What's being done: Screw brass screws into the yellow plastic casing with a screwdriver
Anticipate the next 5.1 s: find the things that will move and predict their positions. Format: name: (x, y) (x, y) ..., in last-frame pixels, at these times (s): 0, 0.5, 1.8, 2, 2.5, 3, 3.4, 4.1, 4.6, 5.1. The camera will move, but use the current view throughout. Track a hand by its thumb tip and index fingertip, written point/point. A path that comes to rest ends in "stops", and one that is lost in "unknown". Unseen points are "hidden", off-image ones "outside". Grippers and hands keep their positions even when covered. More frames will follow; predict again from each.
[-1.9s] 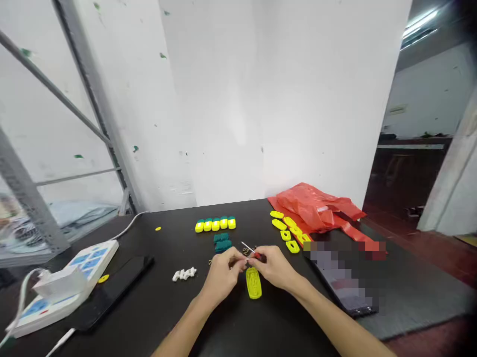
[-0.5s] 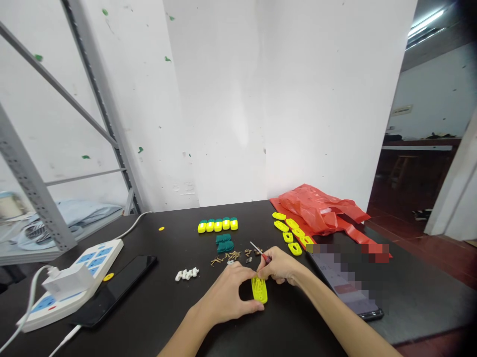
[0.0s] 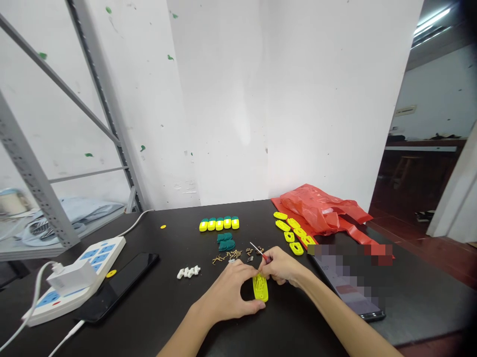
red and purple screwdriver: (263, 255) (265, 236) (258, 242) (254, 243) (253, 242) (253, 240) (253, 242) (259, 242) (263, 245) (262, 246)
left hand: (262, 310)/(263, 277) (259, 307)/(259, 274) (256, 304)/(257, 272) (245, 281)/(245, 261) (233, 259)/(237, 254) (236, 254)/(236, 247) (234, 251)/(237, 252) (243, 265)/(245, 245) (261, 306)/(259, 267) (261, 305)/(263, 275)
right hand: (266, 276)/(263, 271) (265, 247)/(263, 236) (260, 243)/(260, 231) (258, 243)/(255, 233) (258, 242)/(255, 233) (258, 240)/(258, 231) (258, 241)/(258, 231) (261, 240)/(265, 228) (264, 240)/(264, 226) (261, 242)/(261, 227)

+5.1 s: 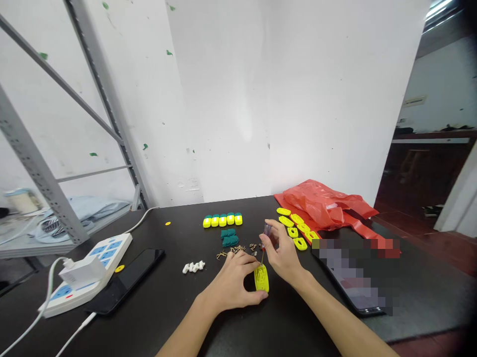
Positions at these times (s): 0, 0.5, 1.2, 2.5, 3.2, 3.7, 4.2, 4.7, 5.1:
right hand: (264, 237)/(264, 223) (263, 238)/(263, 223) (262, 238)/(261, 224) (261, 236)/(259, 224) (262, 236)/(258, 226) (263, 235)/(261, 225) (256, 238)/(264, 234) (264, 236)/(261, 226) (259, 237)/(264, 228)

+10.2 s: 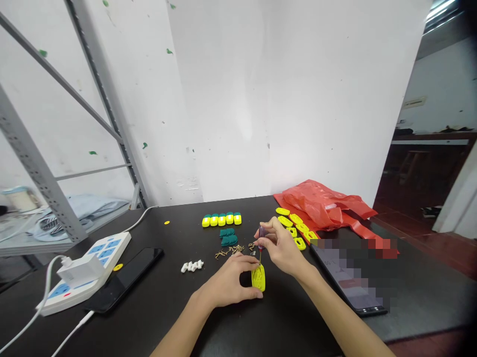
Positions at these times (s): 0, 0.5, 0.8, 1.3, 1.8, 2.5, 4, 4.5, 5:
left hand: (263, 301)/(263, 269) (264, 301)/(263, 268) (265, 300)/(263, 267) (259, 298)/(260, 267) (257, 297)/(259, 265) (235, 254)/(238, 247) (240, 254)/(243, 248) (259, 293)/(256, 259) (264, 297)/(258, 265)
right hand: (261, 238)/(262, 232) (259, 238)/(262, 235) (259, 238)/(262, 236) (263, 233)/(265, 221) (258, 238)/(257, 233) (257, 237)/(258, 231) (258, 235)/(264, 227) (262, 234)/(268, 223) (258, 238)/(263, 225)

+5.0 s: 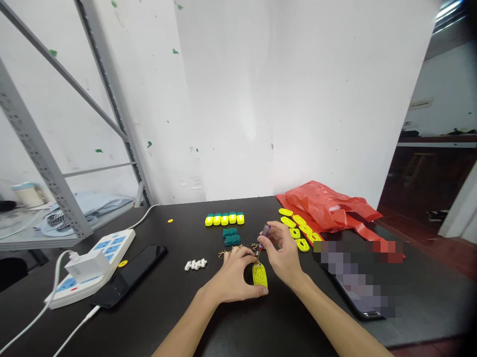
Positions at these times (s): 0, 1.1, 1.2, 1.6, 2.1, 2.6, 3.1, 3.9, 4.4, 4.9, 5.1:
right hand: (262, 238)/(267, 225) (254, 242)/(252, 233) (251, 239)/(251, 234) (253, 238)/(252, 232) (253, 237)/(253, 233) (245, 242)/(252, 240) (254, 240)/(253, 233) (255, 240)/(253, 232) (255, 242)/(252, 231) (256, 241)/(256, 235) (257, 241)/(263, 237)

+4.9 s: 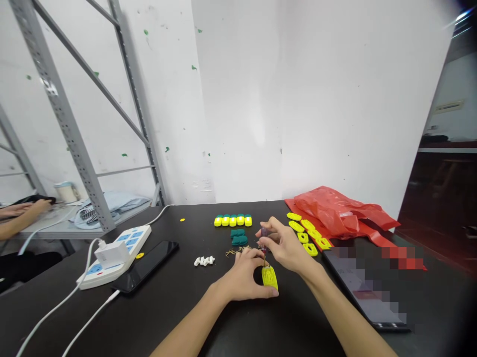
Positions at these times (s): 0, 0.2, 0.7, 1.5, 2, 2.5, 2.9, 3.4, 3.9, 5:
yellow plastic casing: (270, 278) (269, 277) (269, 277) (269, 277) (270, 276) (270, 277) (267, 271) (237, 247) (229, 243) (230, 244)
red and purple screwdriver: (265, 243) (265, 242) (266, 242) (264, 244) (261, 242) (263, 242) (267, 239) (262, 241) (253, 253) (252, 256)
left hand: (280, 299)/(274, 267) (280, 299)/(273, 268) (280, 298)/(274, 268) (280, 297)/(275, 268) (280, 296)/(275, 266) (281, 295)/(274, 268) (276, 293)/(267, 260) (244, 251)/(243, 238) (242, 237)/(245, 236) (239, 238)/(245, 240)
right hand: (262, 239)/(262, 233) (263, 239)/(269, 235) (256, 240)/(264, 239) (256, 240)/(266, 243) (261, 240)/(257, 233) (257, 240)/(266, 239) (262, 242)/(265, 231) (263, 241)/(264, 241) (251, 257)/(247, 256) (252, 256)/(254, 263)

